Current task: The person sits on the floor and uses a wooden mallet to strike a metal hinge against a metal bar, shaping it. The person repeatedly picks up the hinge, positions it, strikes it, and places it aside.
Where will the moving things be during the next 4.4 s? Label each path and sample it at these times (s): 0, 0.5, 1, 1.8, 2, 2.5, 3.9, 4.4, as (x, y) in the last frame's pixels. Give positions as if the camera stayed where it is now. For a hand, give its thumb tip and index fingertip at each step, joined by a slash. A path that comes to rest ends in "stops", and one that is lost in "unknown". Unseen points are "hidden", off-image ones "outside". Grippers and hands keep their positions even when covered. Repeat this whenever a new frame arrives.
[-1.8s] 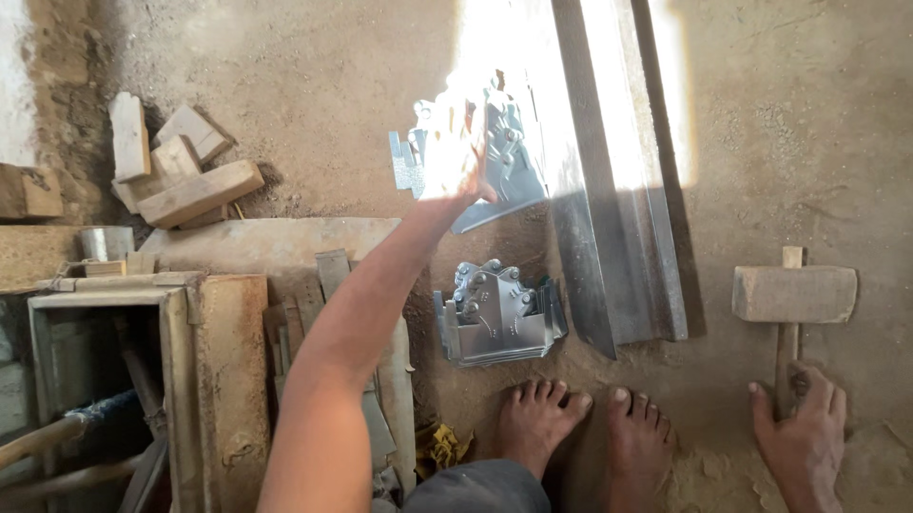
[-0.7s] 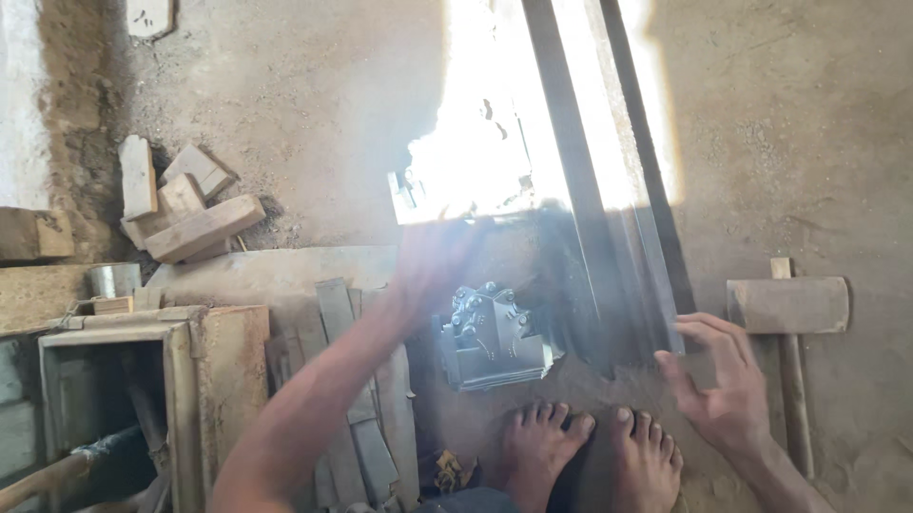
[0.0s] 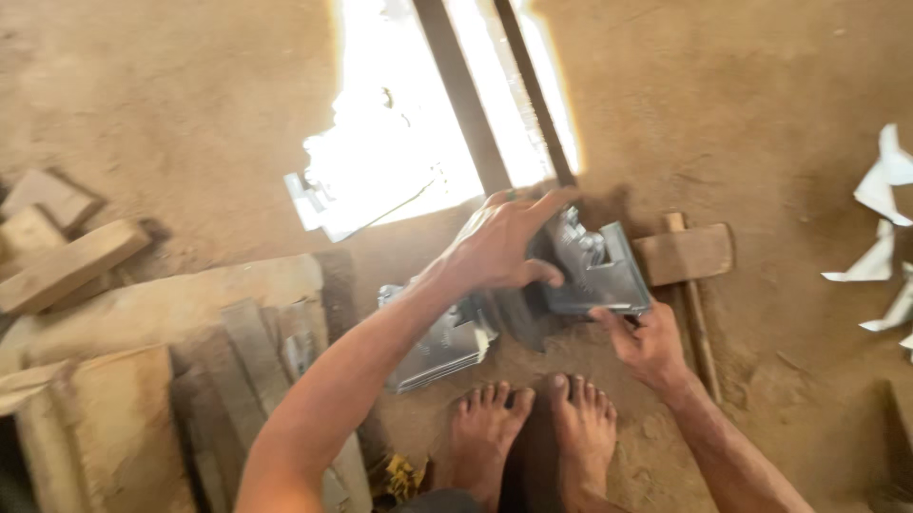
wooden mallet: (683, 262) (683, 262) (683, 262) (683, 262) (683, 262) (694, 242) (837, 307) (587, 182)
stack of ornate metal hinge plates: (582, 268) (572, 256) (571, 257) (511, 237) (413, 220) (440, 228) stops
left hand: (563, 293)/(576, 184) (543, 273)/(558, 169) (552, 264)/(558, 158) (521, 268)/(528, 264) (437, 242)/(439, 232) (450, 240)/(458, 228) (458, 243)/(464, 231) (460, 241)/(462, 229)
right hand: (597, 322)/(599, 309) (573, 306)/(579, 292) (578, 293)/(585, 279) (541, 286)/(523, 299) (633, 286)/(653, 263) (673, 342)/(674, 331) (777, 316)/(727, 313) (612, 287)/(635, 306)

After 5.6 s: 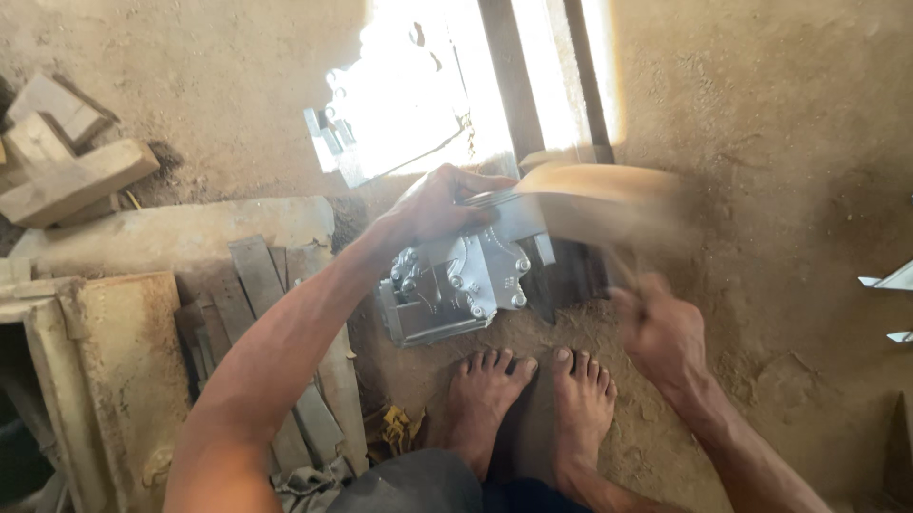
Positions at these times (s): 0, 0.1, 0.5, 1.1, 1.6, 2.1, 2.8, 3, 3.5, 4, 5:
wooden mallet: (602, 211) (697, 155) (792, 129) (635, 188) (678, 225) (688, 253) (686, 252) (712, 247) stops
stack of ornate metal hinge plates: (488, 249) (489, 250) (489, 250) (489, 250) (435, 292) (468, 295) stops
stack of ornate metal hinge plates: (392, 111) (392, 111) (392, 111) (392, 111) (392, 111) (392, 111) (405, 99) (407, 101) (642, 225) (624, 251) (617, 263)
left hand: (485, 222)/(512, 185) (487, 221)/(514, 182) (485, 222)/(512, 184) (480, 218)/(505, 182) (440, 332)/(430, 321) (414, 198)/(396, 179) (396, 124)/(372, 32) (392, 118)/(371, 41) (590, 216)/(580, 165) (598, 277)/(623, 164) (565, 221)/(571, 197)
right hand: (624, 296)/(638, 305) (691, 290)/(687, 299) (696, 301)/(681, 301) (652, 289)/(658, 294) (683, 328)/(713, 339) (692, 338)/(716, 351) (689, 342)/(713, 354) (691, 350)/(726, 345) (626, 275)/(643, 239) (617, 303)/(620, 293) (633, 307)/(639, 298)

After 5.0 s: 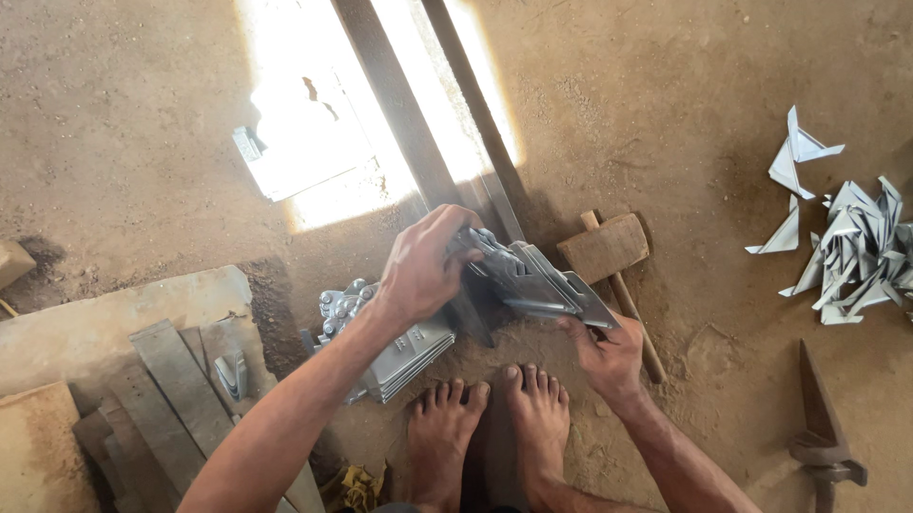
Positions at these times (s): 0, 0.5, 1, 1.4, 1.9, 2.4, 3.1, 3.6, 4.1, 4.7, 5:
wooden mallet: (606, 255) (606, 255) (606, 255) (606, 255) (610, 257) (540, 208) (515, 184) (757, 214) (507, 191) (548, 215) (574, 192)
stack of ornate metal hinge plates: (535, 281) (534, 274) (543, 251) (510, 268) (365, 233) (385, 233) (383, 233) (387, 237) (387, 235) (425, 291) (424, 291)
left hand: (478, 252)/(480, 229) (508, 284)/(512, 187) (540, 438)/(536, 407) (527, 323)/(525, 304) (390, 245)/(383, 239) (404, 253)/(400, 238) (404, 250)/(406, 236) (407, 250)/(405, 236) (407, 251)/(400, 238) (409, 270)/(429, 230) (405, 274)/(431, 227)
right hand: (559, 318)/(562, 308) (540, 315)/(541, 304) (547, 286)/(539, 292) (552, 309)/(530, 299) (626, 331)/(649, 327) (573, 313)/(555, 328) (579, 290)/(582, 312) (656, 312)/(639, 325) (564, 299)/(576, 304) (586, 311)/(568, 325) (613, 324)/(597, 321)

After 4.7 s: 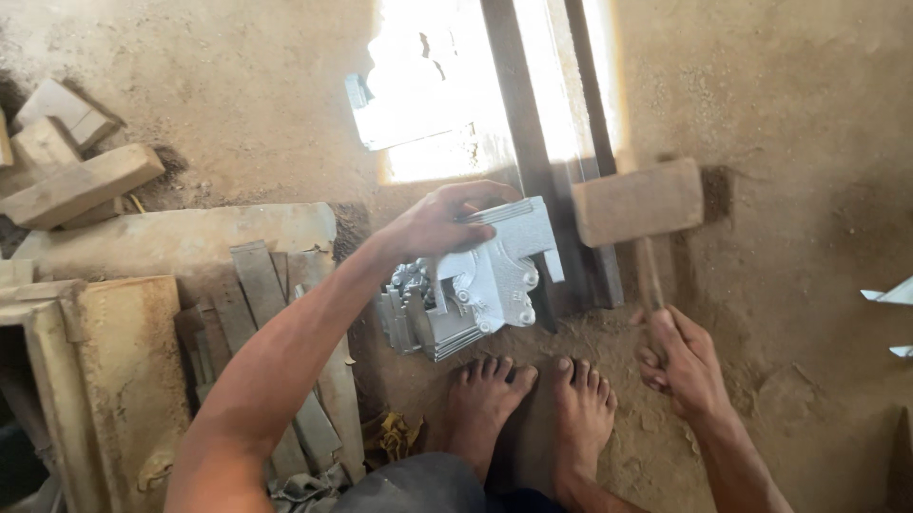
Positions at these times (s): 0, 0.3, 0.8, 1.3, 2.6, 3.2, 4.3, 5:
wooden mallet: (639, 209) (678, 188) (872, 241) (709, 259) (728, 280) stops
stack of ornate metal hinge plates: (498, 262) (496, 261) (493, 259) (491, 262) (482, 304) stops
stack of ornate metal hinge plates: (408, 93) (408, 93) (408, 93) (408, 93) (421, 90) (522, 185) (613, 253) (623, 260)
left hand: (488, 238)/(514, 202) (483, 241)/(518, 199) (487, 243)/(516, 203) (488, 242)/(518, 203) (415, 135)/(405, 18) (461, 147)/(469, 115) (589, 267)/(607, 144) (600, 273)/(631, 154)
right hand: (660, 317)/(637, 328) (693, 335)/(674, 329) (723, 348)/(709, 359) (648, 335)/(657, 352) (713, 386)/(735, 391) (630, 308)/(651, 262) (600, 291)/(601, 286) (610, 299)/(616, 292)

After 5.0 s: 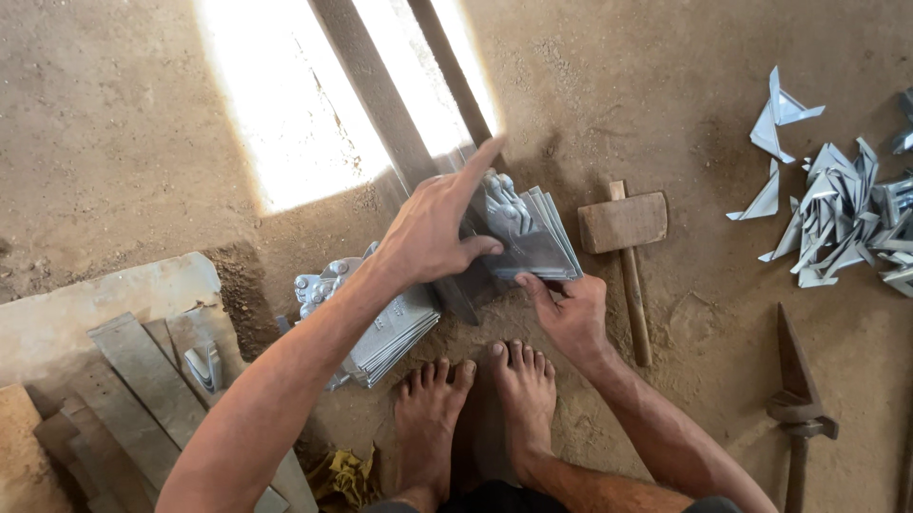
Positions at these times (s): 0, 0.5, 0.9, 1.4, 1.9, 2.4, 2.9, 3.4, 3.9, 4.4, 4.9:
wooden mallet: (623, 229) (623, 229) (623, 229) (623, 229) (623, 229) (623, 229) (622, 230) (522, 192) (722, 313) (643, 191) (652, 175)
stack of ornate metal hinge plates: (522, 235) (524, 246) (528, 250) (523, 249) (539, 243) (475, 231) (352, 242) (368, 238) stops
left hand: (503, 253)/(500, 132) (500, 258)/(497, 159) (493, 241)/(483, 199) (453, 213)/(466, 198) (499, 240)/(489, 187) (483, 279)/(484, 262) (375, 253)/(374, 248) (385, 252)/(383, 236) (387, 251)/(390, 235) (385, 252)/(389, 238) (388, 250)/(382, 235)
right hand: (520, 276)/(525, 266) (527, 295)/(530, 280) (533, 288)/(543, 276) (538, 290)/(545, 278) (539, 280)/(538, 280) (511, 270)/(492, 274) (620, 313)/(641, 309) (557, 292)/(541, 305) (651, 310)/(625, 308) (568, 273)/(568, 279) (594, 305)/(591, 304)

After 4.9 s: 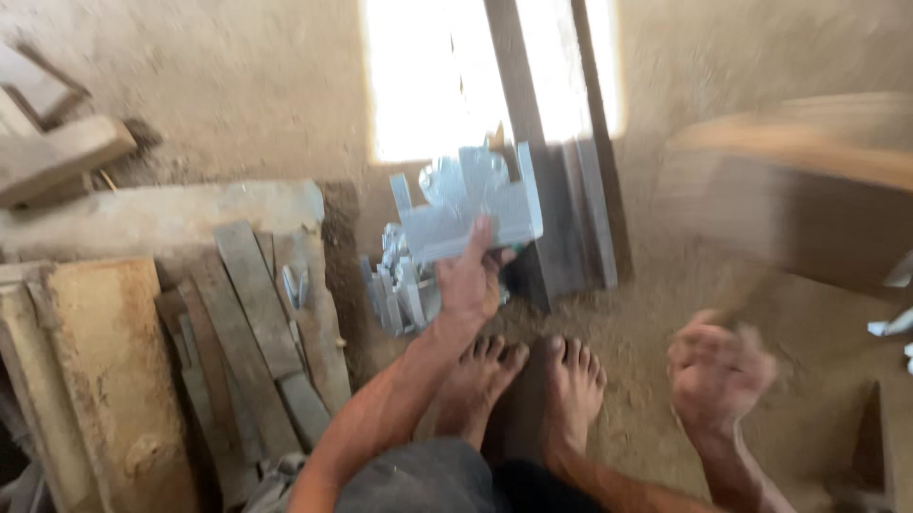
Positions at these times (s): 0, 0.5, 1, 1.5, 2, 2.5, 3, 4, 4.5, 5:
wooden mallet: (799, 207) (739, 214) (607, 212) (724, 267) (750, 167) (680, 247) stops
stack of ornate metal hinge plates: (468, 205) (522, 215) (499, 264) (496, 260) (498, 259) (494, 237) (463, 286) (460, 279) (421, 138) (421, 109)
pile of ornate metal hinge plates: (389, 285) (389, 285) (389, 285) (389, 285) (389, 285) (389, 285) (389, 285) (407, 293) (378, 146) (398, 147)
left hand: (482, 221)/(477, 206) (501, 243)/(495, 214) (492, 240)/(516, 199) (489, 235)/(514, 198) (493, 237)/(518, 197) (462, 233)/(457, 204) (457, 331)/(459, 326) (474, 243)/(424, 213) (408, 53)/(405, 65) (410, 25)/outside
right hand: (683, 327)/(676, 327) (696, 323)/(675, 341) (636, 318)/(621, 344) (670, 335)/(658, 337) (684, 330)/(668, 324) (671, 347)/(697, 354) (497, 355)/(487, 351) (466, 309)/(439, 308) (419, 179)/(402, 177) (618, 285)/(636, 271)

